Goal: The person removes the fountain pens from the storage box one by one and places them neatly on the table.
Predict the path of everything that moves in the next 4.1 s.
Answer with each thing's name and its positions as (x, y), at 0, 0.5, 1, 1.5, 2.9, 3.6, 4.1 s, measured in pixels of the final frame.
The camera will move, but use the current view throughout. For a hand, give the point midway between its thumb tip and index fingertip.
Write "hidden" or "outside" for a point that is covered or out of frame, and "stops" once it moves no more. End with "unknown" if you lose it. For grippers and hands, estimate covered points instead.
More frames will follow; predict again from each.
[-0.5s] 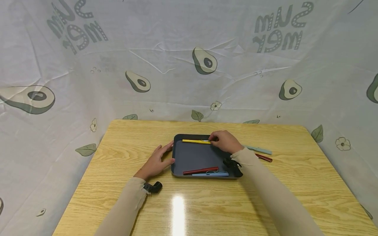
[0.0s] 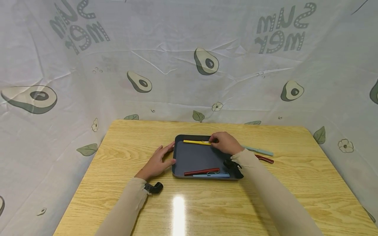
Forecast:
yellow fountain pen: (198, 142) (198, 143) (200, 144) (200, 144) (202, 151) (203, 155) (203, 155)
right hand: (213, 144) (213, 145) (215, 147) (216, 147) (218, 153) stops

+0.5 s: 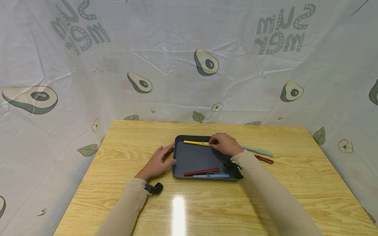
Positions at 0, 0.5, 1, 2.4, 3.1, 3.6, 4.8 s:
yellow fountain pen: (198, 143) (200, 144) (200, 145) (202, 151) (203, 155) stops
right hand: (213, 145) (215, 147) (216, 147) (218, 153) (220, 157) stops

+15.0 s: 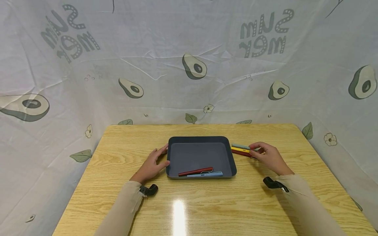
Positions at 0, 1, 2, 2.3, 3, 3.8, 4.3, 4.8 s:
right hand: (252, 150) (248, 149) (241, 151) (239, 151) (236, 150) (229, 147) (223, 146) (218, 149)

